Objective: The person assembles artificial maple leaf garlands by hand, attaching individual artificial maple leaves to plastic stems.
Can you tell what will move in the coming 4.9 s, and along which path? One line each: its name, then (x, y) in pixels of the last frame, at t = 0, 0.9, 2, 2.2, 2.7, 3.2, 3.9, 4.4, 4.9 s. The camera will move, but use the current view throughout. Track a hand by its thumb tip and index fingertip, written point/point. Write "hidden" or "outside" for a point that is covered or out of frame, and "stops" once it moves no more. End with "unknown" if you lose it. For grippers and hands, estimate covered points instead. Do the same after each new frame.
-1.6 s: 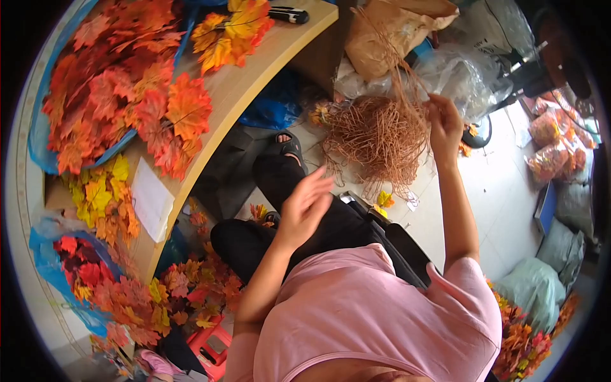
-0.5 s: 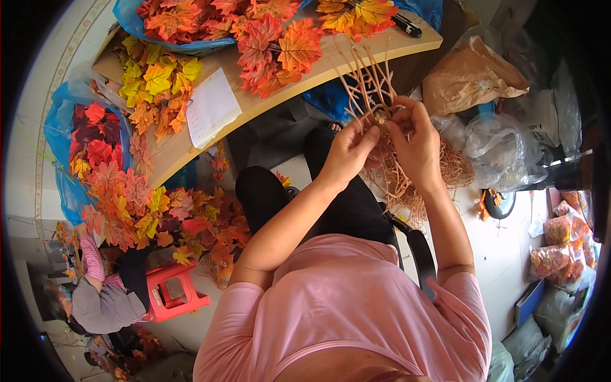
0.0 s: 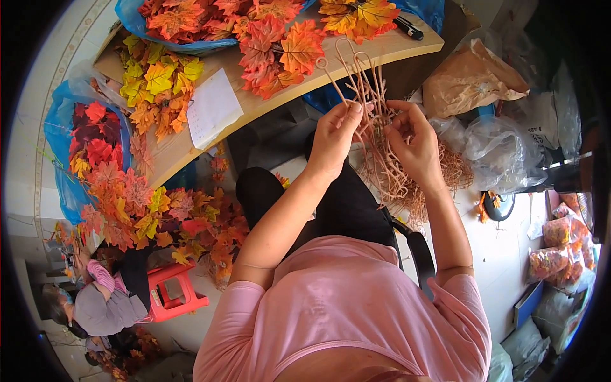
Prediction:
bunch of brown plastic stems: (375, 119) (382, 121) (379, 113) (381, 110) (371, 107) (379, 143) (364, 135) (362, 140) (366, 167)
left hand: (357, 105)/(370, 110) (347, 101)/(355, 91) (370, 107)/(363, 93) (359, 97)/(365, 100) (362, 101)/(366, 111) (360, 114)/(366, 114) (364, 114)/(370, 111) (363, 118)/(370, 113) (356, 181)/(366, 124)
right hand: (388, 128)/(391, 104) (433, 95)/(418, 99) (408, 108)/(404, 95) (408, 98)/(402, 88) (386, 110)/(390, 107) (439, 116)/(439, 106) (477, 124)/(468, 111) (432, 149)/(429, 151) (463, 137)/(470, 122)

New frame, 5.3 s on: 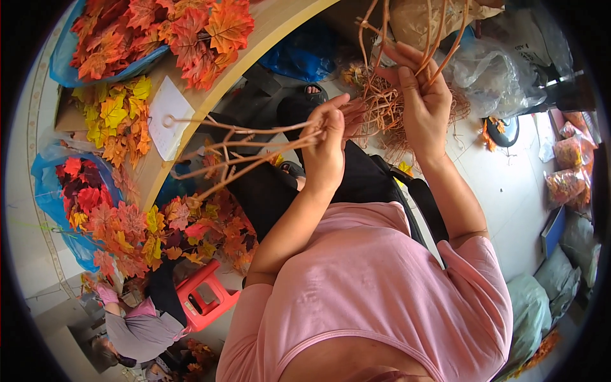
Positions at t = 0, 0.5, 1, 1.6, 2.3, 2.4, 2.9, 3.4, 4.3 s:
bunch of brown plastic stems: (329, 129) (305, 132) (305, 133) (306, 137) (332, 117) (325, 117) (323, 129) (333, 149) (403, 91)
left hand: (336, 113)/(340, 98) (258, 122)/(276, 123) (280, 114)/(303, 117) (304, 123)/(324, 133) (381, 137)/(357, 109) (371, 127)/(355, 107) (351, 131)/(354, 132) (346, 138)/(353, 158) (417, 71)/(412, 92)
right hand: (408, 65)/(407, 44) (472, 53)/(468, 43) (443, 71)/(426, 71) (371, 88)/(361, 96) (378, 130)/(392, 81) (369, 143)/(380, 90) (364, 138)/(368, 132) (466, 95)/(464, 99) (422, 115)/(419, 107)

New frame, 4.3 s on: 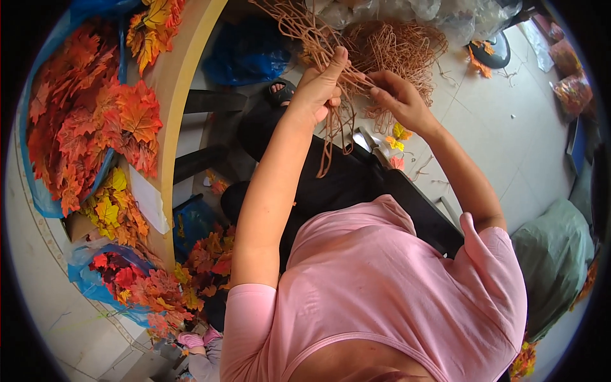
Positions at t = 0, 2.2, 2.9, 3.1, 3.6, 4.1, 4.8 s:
bunch of brown plastic stems: (339, 72) (209, 136) (225, 156) hidden hidden hidden hidden
single brown plastic garland stem: hidden hidden hidden (178, 219) (180, 224) (175, 239) (220, 286)
left hand: (340, 45)/(352, 66) (172, 141)/(183, 131) (148, 244)/(148, 236) (146, 221)/(150, 207) (134, 228)/(147, 203) (155, 238)/(165, 233) (168, 330)/(164, 329)
right hand: (374, 90)/(369, 78) (200, 23)/(196, 38) outside outside (202, 212)/(211, 210) (206, 224)/(228, 217) (479, 2)/(489, 10)

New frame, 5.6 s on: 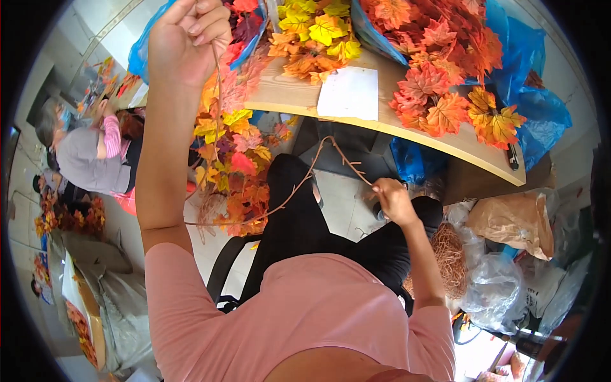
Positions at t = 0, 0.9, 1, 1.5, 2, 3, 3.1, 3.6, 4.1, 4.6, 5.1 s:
single brown plastic garland stem: (286, 199) (372, 122) (366, 120) (366, 118) (353, 92) (350, 105) (341, 106) (324, 105) (301, 111) stops
red-orange maple leaf sprig: hidden (429, 82) (430, 81) (429, 79) (354, 101) (350, 105) (343, 106) (308, 82) (288, 62) (290, 63) (286, 58)
left hand: outside (369, 81)/(376, 81) (362, 83)/(368, 82) (365, 87)/(366, 92) (357, 67)/(358, 72) (357, 79)/(355, 83) (348, 81)/(346, 82) (324, 95)/(331, 101) (279, 85)/(287, 89) (280, 90)/(287, 91) (276, 84)/(284, 84)
right hand: (377, 188)/(380, 189) (439, 106)/(445, 101) (434, 106)/(442, 101) (444, 96)/(447, 97) (368, 89)/(368, 82) (359, 87)/(358, 88) (351, 90)/(351, 88) (329, 81)/(325, 74) (322, 23)/(324, 20) (319, 27)/(320, 24) (326, 8)/(329, 6)

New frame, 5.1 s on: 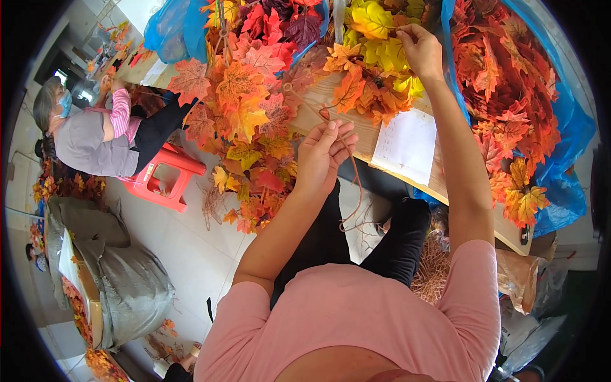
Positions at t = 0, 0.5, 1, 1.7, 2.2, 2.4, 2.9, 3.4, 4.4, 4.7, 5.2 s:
single brown plastic garland stem: (351, 160) (352, 164) (347, 164) (351, 177) (339, 169) (319, 184) (324, 176) (333, 155) (353, 145) (354, 149) (354, 156)
red-orange maple leaf sprig: (347, 92) (347, 94) (358, 105) (373, 138) (384, 119) (350, 105) (316, 87) (318, 77) (352, 87) (362, 93) (335, 94)
yellow maple leaf sprig: (390, 53) (402, 46) (364, 163) (359, 177) (356, 164) (342, 146) (337, 129) (344, 107) (349, 100) (351, 111) (347, 126)
small orange maple leaf sprig: hidden hidden hidden hidden hidden hidden (381, 106) (374, 120) (367, 165) (367, 174) (370, 162)
left hand: (331, 124)/(339, 122) (333, 127)/(342, 124) (336, 120)/(349, 118) (348, 136)/(358, 135) (342, 152)/(347, 153) (321, 146)/(328, 151) (312, 135)/(320, 133) (331, 114)/(334, 112) (358, 127)/(358, 125) (359, 134)/(359, 131) (352, 156)/(354, 152)
right hand: (400, 31)/(403, 29) (417, 17)/(417, 16) (367, 142)/(365, 138) (361, 150)/(357, 145) (354, 138)/(350, 128) (363, 107)/(359, 104) (381, 78)/(383, 76) (383, 118)/(384, 110) (365, 142)/(364, 136) (362, 143)/(358, 140) (364, 133)/(362, 132)

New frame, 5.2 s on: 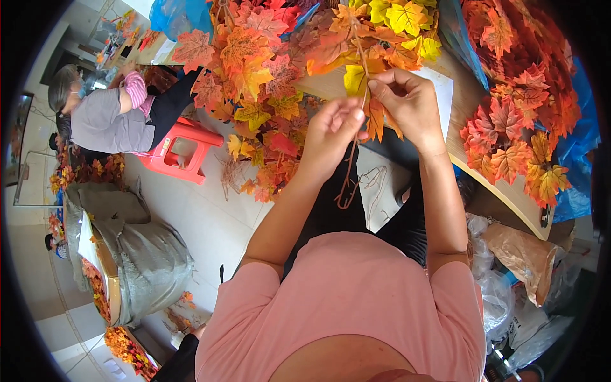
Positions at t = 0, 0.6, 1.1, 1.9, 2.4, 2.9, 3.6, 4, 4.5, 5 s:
single brown plastic garland stem: (363, 110) (382, 190) (393, 200) (387, 199) (383, 187) (390, 191) (394, 192) (394, 188) (384, 178) (376, 182)
red-orange maple leaf sprig: (339, 48) (368, 123) (395, 139) (400, 142) (397, 137) (403, 137) (410, 140) (392, 135) (372, 129) (367, 125)
yellow maple leaf sprig: (355, 80) (376, 172) (387, 172) (403, 168) (382, 154) (392, 153) (397, 155) (396, 153) (377, 155) (369, 153)
small orange maple leaf sprig: (380, 117) (400, 181) (407, 163) (407, 153) (405, 154) (411, 159) (418, 165) (416, 160) (384, 139) (377, 142)
coral red maple leaf sprig: (506, 117) (506, 117) (506, 117) (507, 121) (467, 160) (388, 195) (386, 205) (396, 181) (403, 158) (399, 149)
left hand: (360, 109)/(363, 106) (396, 205)/(402, 203) (399, 179)/(404, 180) (393, 177)/(400, 177) (388, 168)/(393, 169) (394, 175)/(399, 175) (400, 182)/(404, 184) (392, 193)/(390, 188) (386, 171)/(389, 174) (375, 170)/(379, 170)
right hand: (372, 86)/(371, 86) (388, 155)/(392, 153) (508, 146)/(512, 142) (515, 148)/(516, 146) (484, 187)/(487, 180) (403, 188)/(402, 184) (402, 188)/(398, 187) (403, 181)/(405, 181) (397, 104)/(397, 98) (412, 89)/(413, 85)

